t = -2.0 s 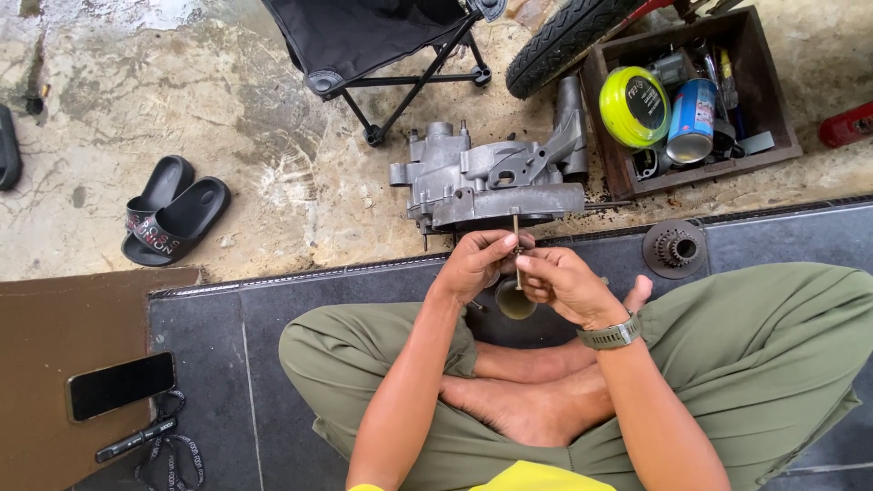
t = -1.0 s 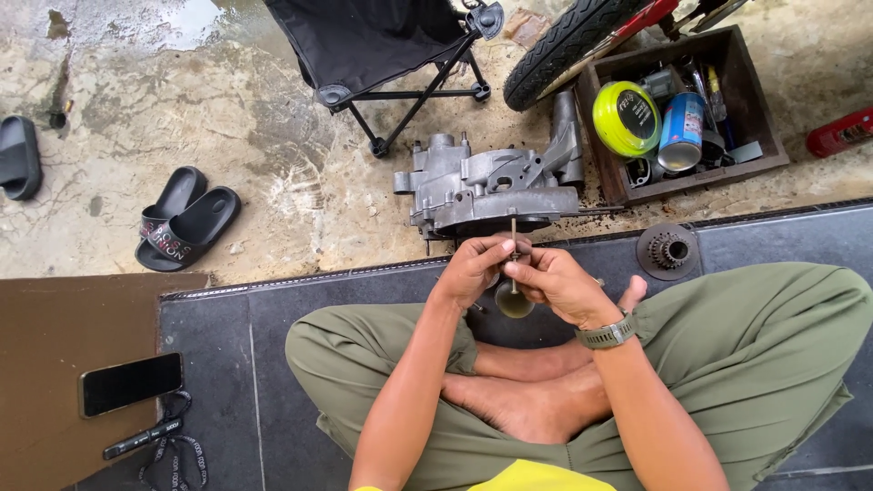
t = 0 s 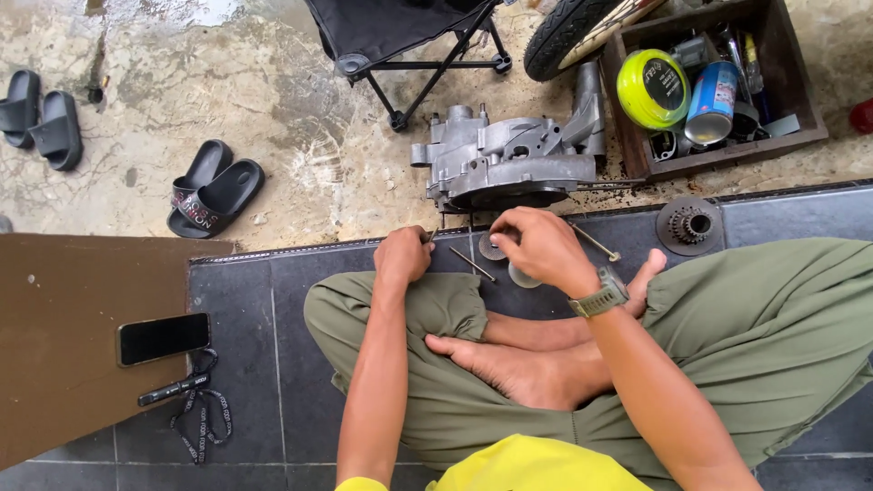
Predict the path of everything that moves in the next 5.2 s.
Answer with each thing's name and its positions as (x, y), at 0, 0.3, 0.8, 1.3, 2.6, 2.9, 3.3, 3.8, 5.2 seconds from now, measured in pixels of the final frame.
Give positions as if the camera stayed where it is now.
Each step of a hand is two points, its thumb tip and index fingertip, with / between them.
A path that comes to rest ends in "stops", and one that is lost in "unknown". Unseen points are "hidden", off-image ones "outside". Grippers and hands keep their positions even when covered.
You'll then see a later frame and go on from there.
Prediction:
long steel bolt with nut: (432, 236) (434, 239) (438, 244) (447, 221) (462, 253) (470, 261) (467, 263) (425, 244) (425, 244)
long plain steel bolt: (472, 263) (471, 258) (468, 248) (465, 237) (573, 283) (573, 283) (573, 283) hidden hidden
long brass-coloured bolt: (595, 243) (595, 243) (595, 243) (595, 243) (584, 231) (585, 226) (565, 245) (499, 241) (492, 239)
small brass washer: (614, 256) (614, 256) (614, 256) (614, 256) hidden hidden (569, 277) hidden hidden
left hand: (432, 249)/(426, 243) (429, 237)/(427, 236) (430, 226)/(436, 227) (453, 229)/(456, 217) (468, 248)/(445, 239) (463, 249)/(442, 241) (462, 235)/(441, 246) (480, 237)/(489, 223) (481, 233)/(487, 229)
right hand: (498, 238)/(495, 233) (461, 257)/(468, 255) (470, 251)/(477, 250) (481, 237)/(471, 234) (594, 247)/(606, 232) (591, 240)/(598, 234) (567, 246)/(556, 243) (518, 251)/(506, 246) (501, 251)/(492, 231)

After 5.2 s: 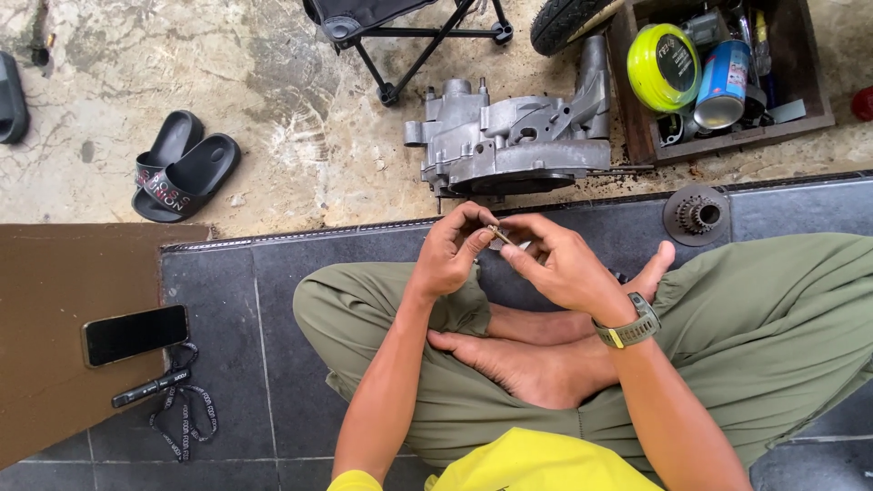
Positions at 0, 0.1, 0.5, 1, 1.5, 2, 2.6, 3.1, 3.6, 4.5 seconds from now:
long brass-coloured bolt: (502, 236) (503, 235) (512, 242) (513, 237) (518, 235) (524, 244) (517, 243) (516, 247) (514, 238) (516, 218)
left hand: (489, 229)/(495, 224) (492, 229)/(498, 224) (502, 232)/(505, 228) (505, 232)/(506, 227) (505, 228)/(515, 216) (512, 234)/(511, 230) (510, 230)/(508, 229) (508, 231)/(504, 231) (491, 219)/(490, 225) (481, 212)/(484, 208)
right hand: (511, 249)/(500, 226) (517, 245)/(501, 242) (517, 252)/(507, 257) (515, 247)/(513, 251) (522, 246)/(517, 241) (523, 252)/(532, 249) (514, 248)/(521, 252) (515, 255)/(528, 254) (521, 249)/(535, 247) (544, 224)/(549, 206)

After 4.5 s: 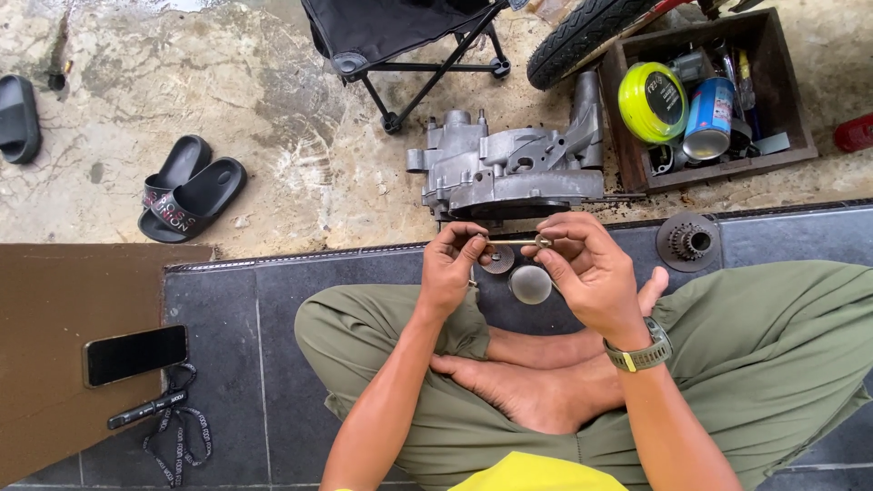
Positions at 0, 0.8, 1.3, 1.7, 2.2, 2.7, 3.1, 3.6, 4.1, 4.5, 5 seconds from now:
long brass-coloured bolt: (516, 243) (521, 245) (518, 246) (524, 259) (512, 231) (521, 229) (543, 241) (604, 261) (598, 281) (579, 270) (579, 270)
black-handled wire brush: hidden hidden hidden hidden hidden hidden (583, 290) (583, 290) (583, 290) (576, 283) (567, 274)
small brass washer: (542, 241) (496, 244) (500, 245) (496, 237) (491, 227) (526, 231) (555, 234) (658, 229) (618, 245) (602, 252) (571, 244)
left hand: (481, 236)/(485, 232) (484, 239)/(488, 232) (494, 243)/(495, 235) (500, 250)/(501, 240) (480, 236)/(480, 228) (514, 242)/(512, 231) (530, 254)/(524, 254) (581, 260)/(576, 263) (576, 271)/(578, 265) (604, 262)/(605, 235) (561, 240)/(571, 234)
right hand: (542, 249)/(547, 232) (543, 253)/(545, 238) (543, 251)/(540, 242) (513, 257)/(508, 245) (535, 234)/(523, 218) (521, 240)/(529, 236) (551, 234)/(560, 235) (664, 225)/(667, 231) (633, 240)/(622, 243) (617, 243)/(606, 249) (580, 287)/(584, 272)

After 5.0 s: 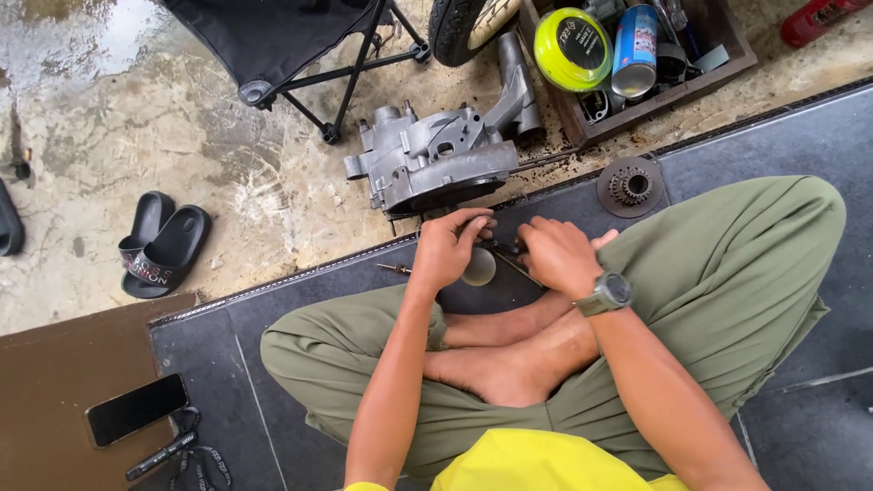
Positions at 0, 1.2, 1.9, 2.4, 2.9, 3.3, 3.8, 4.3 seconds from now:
black-handled wire brush: (509, 248) (509, 210) (500, 206) (493, 210) (486, 210) (484, 203) (483, 206) (494, 200)
small brass washer: (490, 222) (480, 211) (475, 210) (464, 214) (448, 215) (448, 213) (455, 212) (457, 215)
left hand: (478, 221)/(489, 212) (479, 213)/(479, 204) (472, 210)/(470, 200) (460, 218)/(459, 207) (445, 217)/(444, 206) (446, 219)/(443, 205) (452, 217)/(448, 202) (451, 218)/(452, 209)
right hand: (524, 258)/(526, 242) (523, 219)/(527, 219) (515, 209)/(518, 213) (507, 214)/(516, 214) (498, 211)/(508, 215) (503, 206)/(513, 208) (500, 208)/(506, 208) (518, 199)/(518, 205)

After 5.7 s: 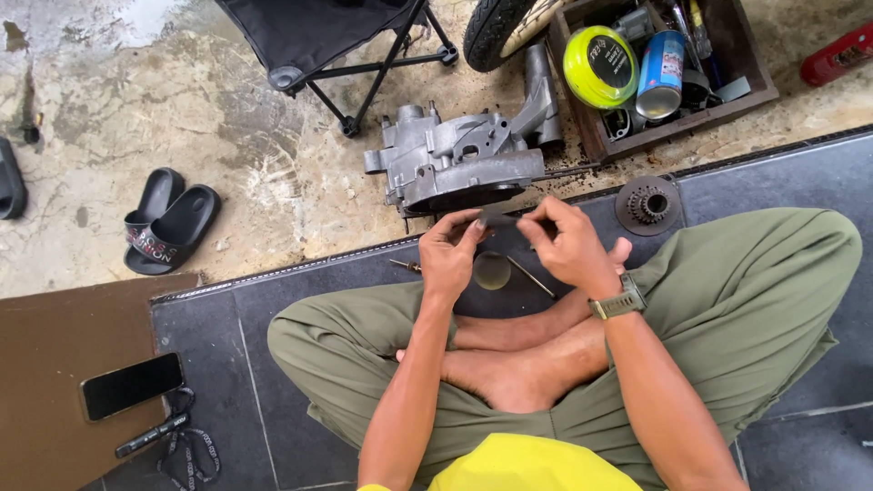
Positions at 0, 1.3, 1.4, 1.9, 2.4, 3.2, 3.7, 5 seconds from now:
right hand: (522, 221)/(529, 222) (518, 227)/(525, 228) (531, 220)/(537, 223) (542, 213)/(546, 215) (539, 211)/(540, 216) (522, 220)/(528, 221) (532, 217)/(537, 219) (534, 221)/(539, 223)

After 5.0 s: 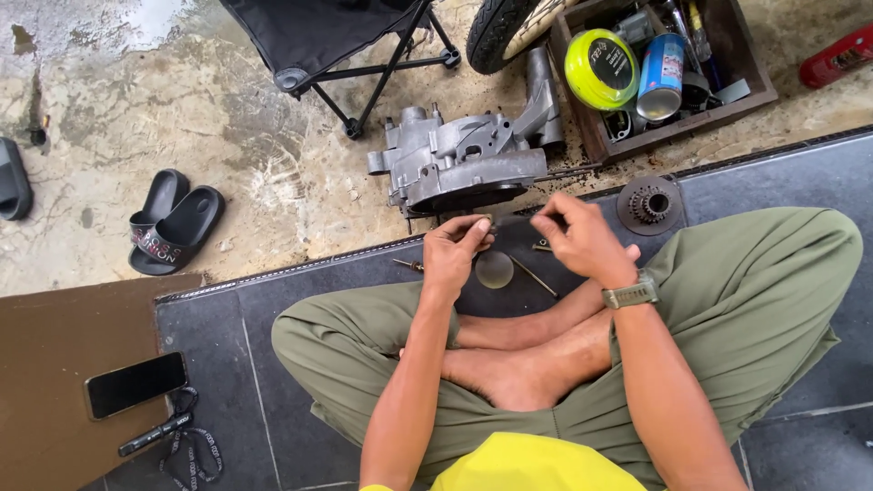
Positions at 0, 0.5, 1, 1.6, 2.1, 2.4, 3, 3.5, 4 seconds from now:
black-handled wire brush: (524, 218) (545, 224) (541, 231) (590, 234) stops
small brass washer: (488, 220) (473, 220) (480, 232) (496, 238) (500, 237) (520, 226) (506, 233) (493, 233) (493, 233)
left hand: (486, 225)/(486, 218) (471, 222)/(469, 213) (476, 234)/(477, 222) (489, 238)/(491, 231) (491, 234)/(495, 228) (447, 226)/(457, 215) (487, 242)/(489, 224) stops
right hand: (536, 219)/(541, 221) (558, 225)/(562, 212) (553, 234)/(559, 223) (506, 241)/(505, 228) (509, 238)/(506, 236) (526, 226)/(528, 220) (515, 231)/(507, 215) (507, 235)/(504, 221) (505, 237)/(504, 223)

